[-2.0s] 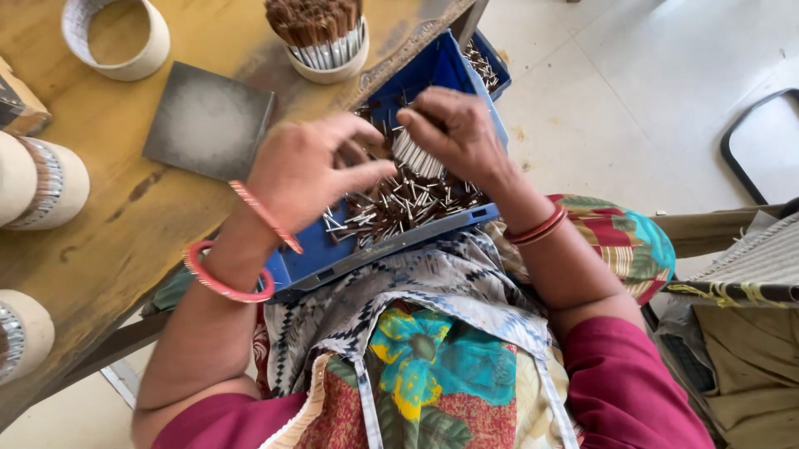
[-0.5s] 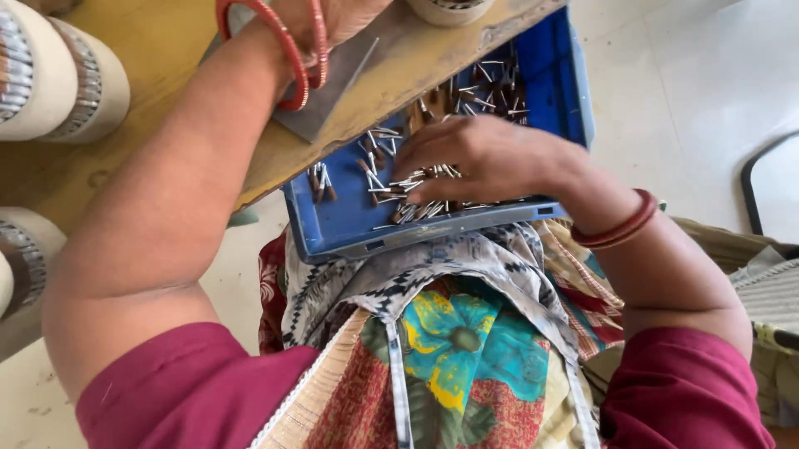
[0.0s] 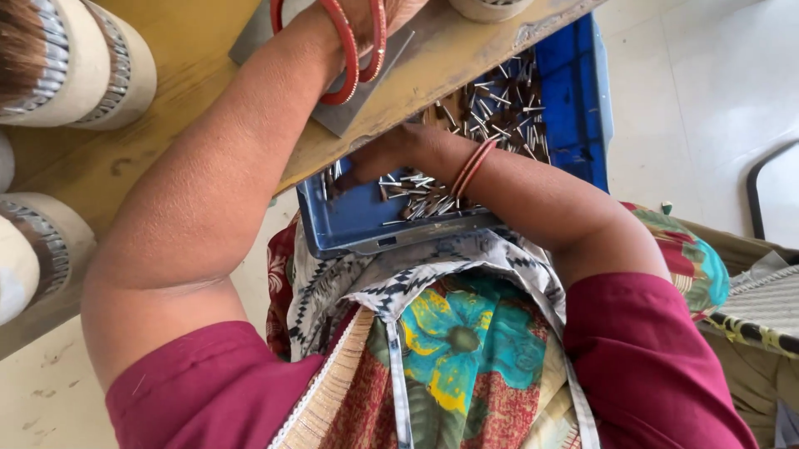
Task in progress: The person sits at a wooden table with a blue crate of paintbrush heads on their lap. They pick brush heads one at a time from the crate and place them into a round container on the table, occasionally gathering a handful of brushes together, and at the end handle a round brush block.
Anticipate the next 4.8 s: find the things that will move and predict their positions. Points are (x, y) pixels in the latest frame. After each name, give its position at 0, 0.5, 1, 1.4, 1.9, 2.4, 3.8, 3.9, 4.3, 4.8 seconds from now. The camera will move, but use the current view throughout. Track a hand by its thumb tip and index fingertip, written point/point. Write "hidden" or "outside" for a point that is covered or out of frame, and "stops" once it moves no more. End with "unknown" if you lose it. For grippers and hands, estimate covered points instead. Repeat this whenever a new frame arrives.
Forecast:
blue plastic crate: (456, 143) (465, 147) (469, 143) (469, 142) (456, 147) (469, 134) (473, 148) stops
bunch of paintbrush heads: hidden hidden hidden hidden hidden hidden (484, 95) (481, 100) (500, 72) (479, 77)
right hand: (332, 185)/(306, 150) (515, 167)/(507, 156) (578, 157)/(593, 114) (573, 154)/(582, 122) (572, 155)/(578, 125) (572, 153)/(577, 122) (493, 141)/(497, 54) (490, 137)/(492, 73) (522, 112)/(532, 102) (523, 148)/(540, 105)

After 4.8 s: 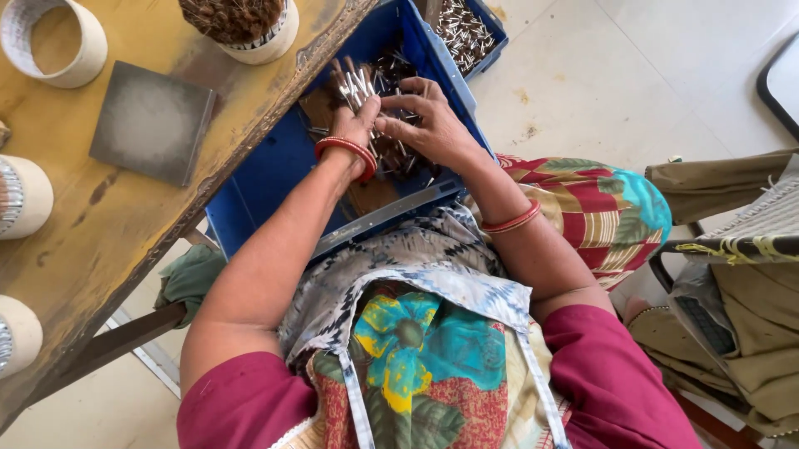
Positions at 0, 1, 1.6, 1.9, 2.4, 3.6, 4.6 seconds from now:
bunch of paintbrush heads: (355, 87) (389, 133) (387, 119) (376, 127) (379, 116) (363, 111) (372, 109)
left hand: (374, 94)/(374, 91) (406, 137)/(386, 102) (401, 131)/(377, 85) (400, 126)/(386, 110) (395, 125)/(377, 88) (364, 83)/(373, 92) (398, 117)/(389, 110)
right hand: (383, 130)/(388, 89) (388, 128)/(382, 112) (387, 133)/(380, 98) (402, 113)/(395, 105) (384, 134)/(376, 102) (376, 163)/(367, 107) (394, 119)/(389, 107)

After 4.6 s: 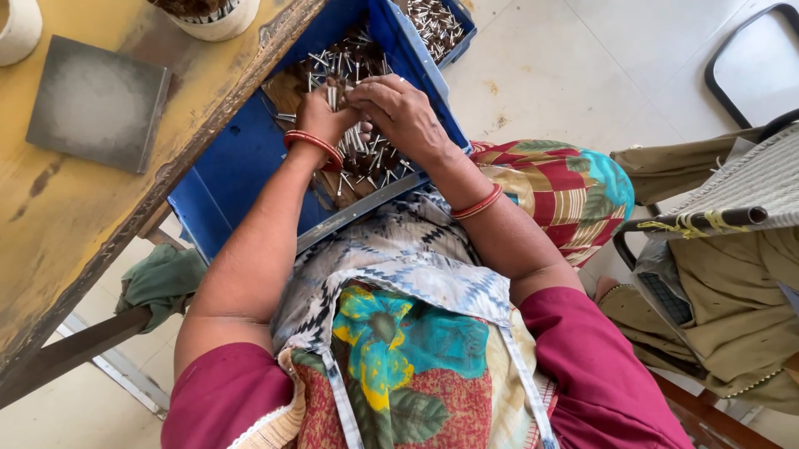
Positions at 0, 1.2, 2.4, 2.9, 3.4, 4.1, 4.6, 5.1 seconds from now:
bunch of paintbrush heads: (336, 95) (362, 123) (331, 97) (345, 98) (347, 106) (344, 93) stops
left hand: (364, 104)/(355, 97) (364, 84)/(372, 84) (321, 66)/(330, 70) (331, 64)/(354, 77) (383, 123)/(386, 100) (372, 100)/(364, 92) (366, 92)/(363, 78) (372, 100)/(368, 84)
right hand: (359, 104)/(354, 91) (358, 145)/(355, 109) (372, 116)/(341, 103) (364, 117)/(354, 96) (355, 149)/(332, 88) (366, 108)/(356, 90) (369, 104)/(361, 94) (363, 97)/(358, 67)

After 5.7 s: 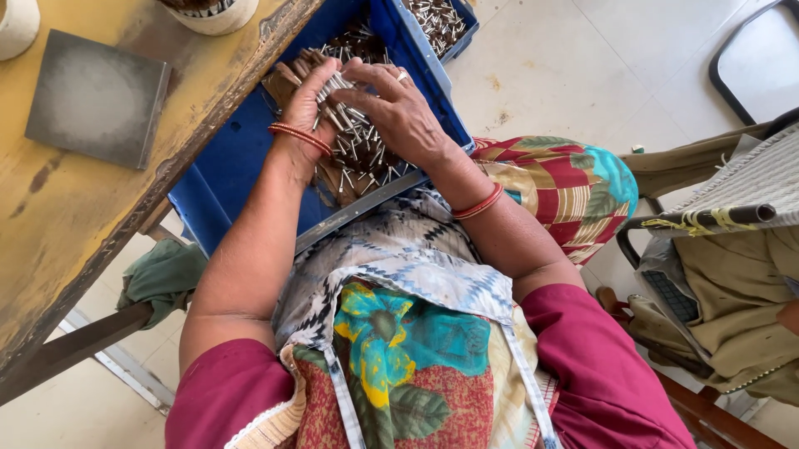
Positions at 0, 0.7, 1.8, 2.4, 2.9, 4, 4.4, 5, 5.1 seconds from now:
bunch of paintbrush heads: (327, 90) (330, 93) (348, 100) (344, 98) (347, 107) (339, 99) (350, 103) (337, 91) (347, 97)
left hand: (332, 62)/(344, 63) (331, 63)/(341, 67) (335, 62)/(361, 76) (366, 92)/(367, 85) (378, 122)/(381, 100) (340, 72)/(354, 81) (378, 115)/(380, 89) (361, 95)/(360, 83) (369, 103)/(360, 87)
right hand: (362, 107)/(340, 91) (350, 120)/(345, 101) (375, 83)/(375, 84) (446, 40)/(450, 31) (354, 152)/(333, 78) (355, 118)/(350, 95) (350, 153)/(333, 71) (350, 119)/(340, 79) (353, 112)/(345, 82)

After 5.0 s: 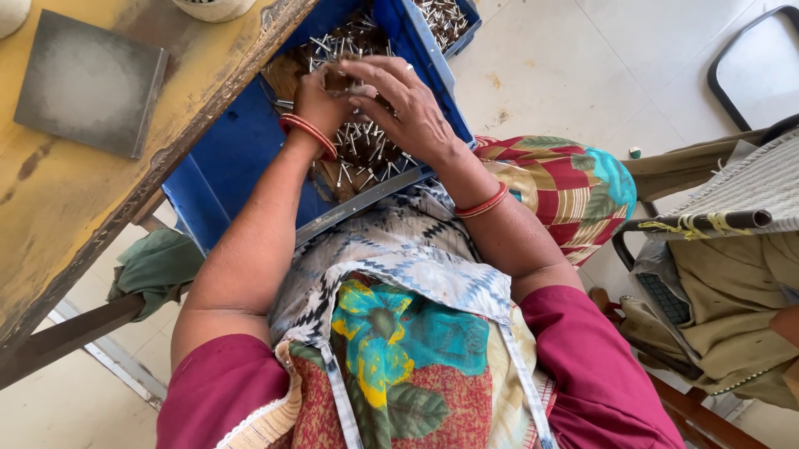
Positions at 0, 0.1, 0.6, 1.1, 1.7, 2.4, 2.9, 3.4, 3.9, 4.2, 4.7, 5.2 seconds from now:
bunch of paintbrush heads: (340, 82) (350, 89) (355, 98) (356, 101) (343, 83) (345, 80) (353, 90) (328, 79) (351, 102) (341, 81) (354, 88) (349, 80)
left hand: (363, 87)/(362, 75) (371, 96)/(362, 79) (366, 97)/(366, 86) (370, 105)/(367, 97) (359, 78)/(365, 77) (374, 83)/(371, 71) (366, 92)/(364, 79) (351, 72)/(357, 61) (382, 117)/(383, 80) (365, 92)/(359, 70) (381, 95)/(384, 80) (374, 95)/(367, 76)
right hand: (353, 111)/(344, 70) (356, 105)/(348, 73) (360, 105)/(353, 80) (361, 106)/(349, 86) (363, 112)/(352, 93) (375, 79)/(371, 59) (355, 105)/(352, 78) (355, 106)/(358, 82) (351, 146)/(333, 70) (361, 105)/(354, 58) (395, 63)/(388, 66) (368, 91)/(357, 74)

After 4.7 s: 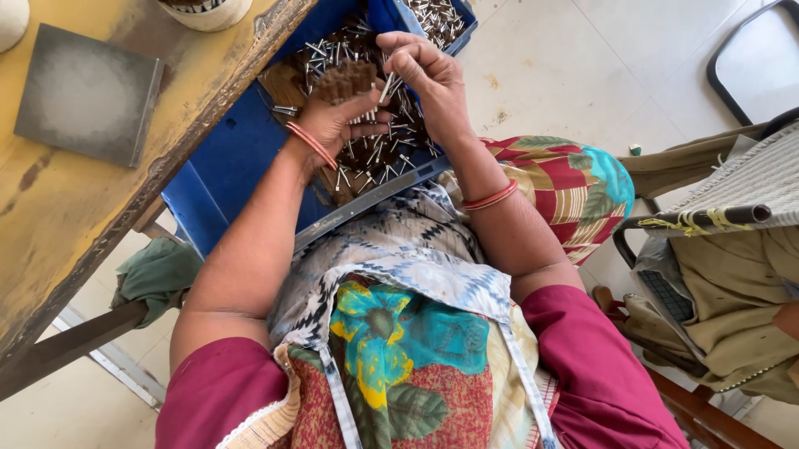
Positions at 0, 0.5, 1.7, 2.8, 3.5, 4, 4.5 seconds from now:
bunch of paintbrush heads: (350, 92) (344, 85) (329, 69) outside outside outside outside
left hand: (377, 99)/(379, 84) (370, 98)/(363, 80) (362, 92)/(350, 53) outside outside outside outside
right hand: (389, 67)/(383, 70) (363, 96)/(352, 79) (351, 124)/(348, 34) outside unknown

